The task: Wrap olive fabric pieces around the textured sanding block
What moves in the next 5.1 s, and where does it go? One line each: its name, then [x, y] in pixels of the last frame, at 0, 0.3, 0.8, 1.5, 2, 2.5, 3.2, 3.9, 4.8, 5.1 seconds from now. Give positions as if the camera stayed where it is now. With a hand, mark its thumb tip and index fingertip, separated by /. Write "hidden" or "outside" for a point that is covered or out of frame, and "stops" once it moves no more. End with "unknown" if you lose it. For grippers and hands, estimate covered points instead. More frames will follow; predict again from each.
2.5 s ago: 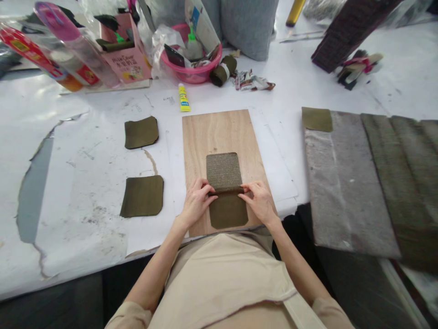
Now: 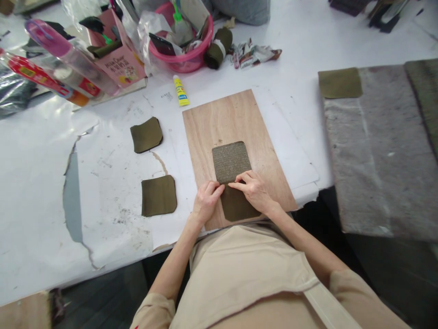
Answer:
olive fabric piece: [237, 202] [238, 202] [240, 202] [242, 201] [243, 201] stops
left hand: [220, 191]/[225, 187] [219, 193]/[225, 187] [227, 193]/[234, 183] [226, 193]/[232, 183] [228, 194]/[234, 183] [230, 195]/[237, 183] [232, 193]/[244, 181] [235, 192]/[248, 181] stops
right hand: [237, 185]/[229, 186] [236, 186]/[229, 185] [236, 186]/[230, 186] [242, 183]/[236, 183] [250, 182]/[245, 181] [252, 182]/[245, 182] [258, 181]/[250, 181] [260, 180]/[255, 178] [262, 183]/[255, 181] [266, 182]/[258, 179]

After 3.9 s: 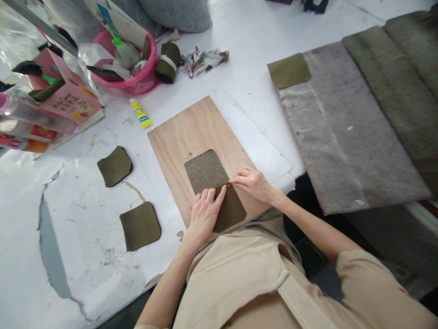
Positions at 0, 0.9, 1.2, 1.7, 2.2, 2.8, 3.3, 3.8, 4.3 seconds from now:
olive fabric piece: [227, 207] [227, 208] [227, 208] [226, 208] [220, 209] [218, 209] [169, 216] [140, 224] [138, 226]
left hand: [215, 202]/[225, 187] [218, 199]/[228, 186] [218, 200]/[228, 186] [213, 204]/[218, 192] [197, 210]/[200, 206] [213, 202]/[212, 195] [150, 219]/[159, 217] [123, 232]/[123, 226] [131, 225]/[129, 221]
right hand: [234, 184]/[230, 183] [238, 186]/[231, 186] [241, 184]/[233, 183] [236, 189]/[226, 186] [231, 187]/[226, 185] [222, 196]/[224, 198] [226, 192]/[229, 189] [225, 193]/[229, 189] [219, 194]/[217, 193]

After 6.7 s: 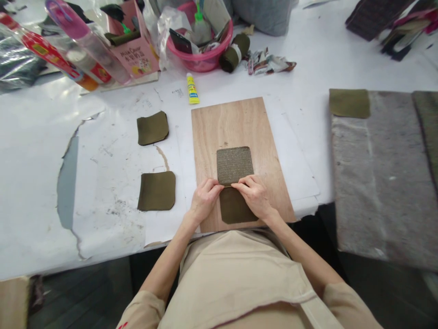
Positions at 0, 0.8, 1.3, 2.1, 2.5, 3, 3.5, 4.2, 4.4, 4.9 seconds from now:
left hand: [220, 189]/[223, 189] [219, 191]/[224, 189] [220, 190]/[224, 189] [220, 191]/[226, 187] [220, 191]/[225, 188] [219, 193]/[225, 188] [220, 195]/[227, 188] [224, 196]/[232, 186] [225, 197]/[233, 186] [227, 197]/[238, 185]
right hand: [238, 188]/[232, 186] [239, 188]/[230, 187] [237, 191]/[232, 187] [240, 186]/[232, 187] [240, 187]/[233, 187] [239, 187]/[232, 187] [239, 187]/[233, 187] [246, 187]/[241, 186] [247, 187]/[242, 186] [254, 185]/[248, 185]

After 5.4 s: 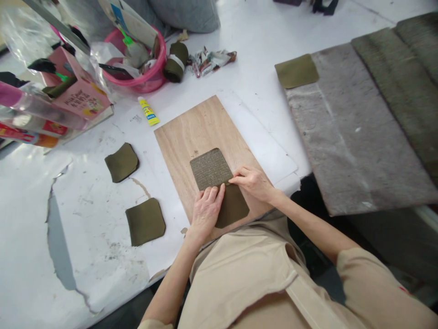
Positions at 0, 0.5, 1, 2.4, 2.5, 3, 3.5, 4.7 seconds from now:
left hand: [217, 200]/[224, 186] [217, 198]/[225, 185] [219, 197]/[228, 184] [221, 195]/[231, 182] [219, 198]/[227, 185] [202, 208]/[203, 202] [200, 208]/[202, 207] [214, 200]/[218, 200]
right hand: [235, 182]/[230, 183] [235, 182]/[232, 182] [237, 181]/[233, 182] [242, 177]/[235, 177] [243, 176]/[236, 177] [237, 178]/[232, 177] [228, 187]/[230, 187] [220, 194]/[223, 184]

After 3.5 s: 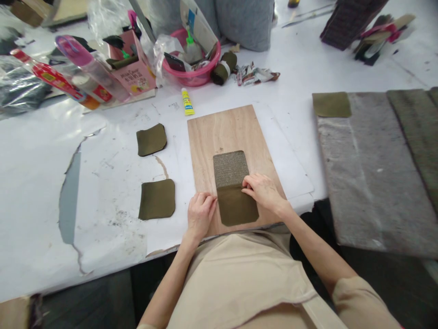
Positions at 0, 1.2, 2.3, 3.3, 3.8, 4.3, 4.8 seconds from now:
olive fabric piece: [237, 205] [239, 202] [162, 196] [160, 198] stops
left hand: [214, 201]/[215, 200] [234, 196]/[235, 197] [141, 198]/[145, 197] [150, 197]/[145, 190] [223, 192]/[225, 184] [226, 191]/[224, 190] [223, 188]/[222, 186]
right hand: [244, 189]/[247, 190] [243, 191]/[245, 183] [242, 189]/[243, 183] [235, 189]/[233, 186] [235, 189]/[233, 190] [247, 187]/[249, 184] [232, 187]/[230, 186]

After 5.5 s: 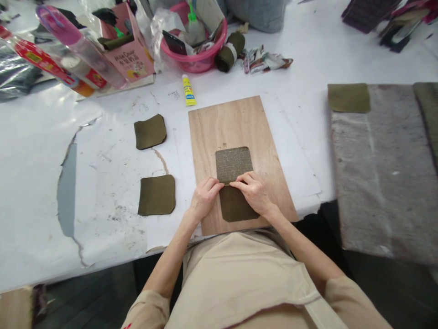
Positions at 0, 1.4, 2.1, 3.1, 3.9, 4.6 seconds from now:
left hand: [220, 188]/[224, 187] [218, 190]/[224, 187] [219, 190]/[223, 187] [223, 194]/[229, 184] [224, 196]/[233, 184] [225, 195]/[235, 183]
right hand: [237, 185]/[230, 185] [237, 185]/[229, 184] [236, 185]/[228, 185] [235, 186]/[229, 185] [241, 184]/[235, 184] [249, 185]/[242, 184]

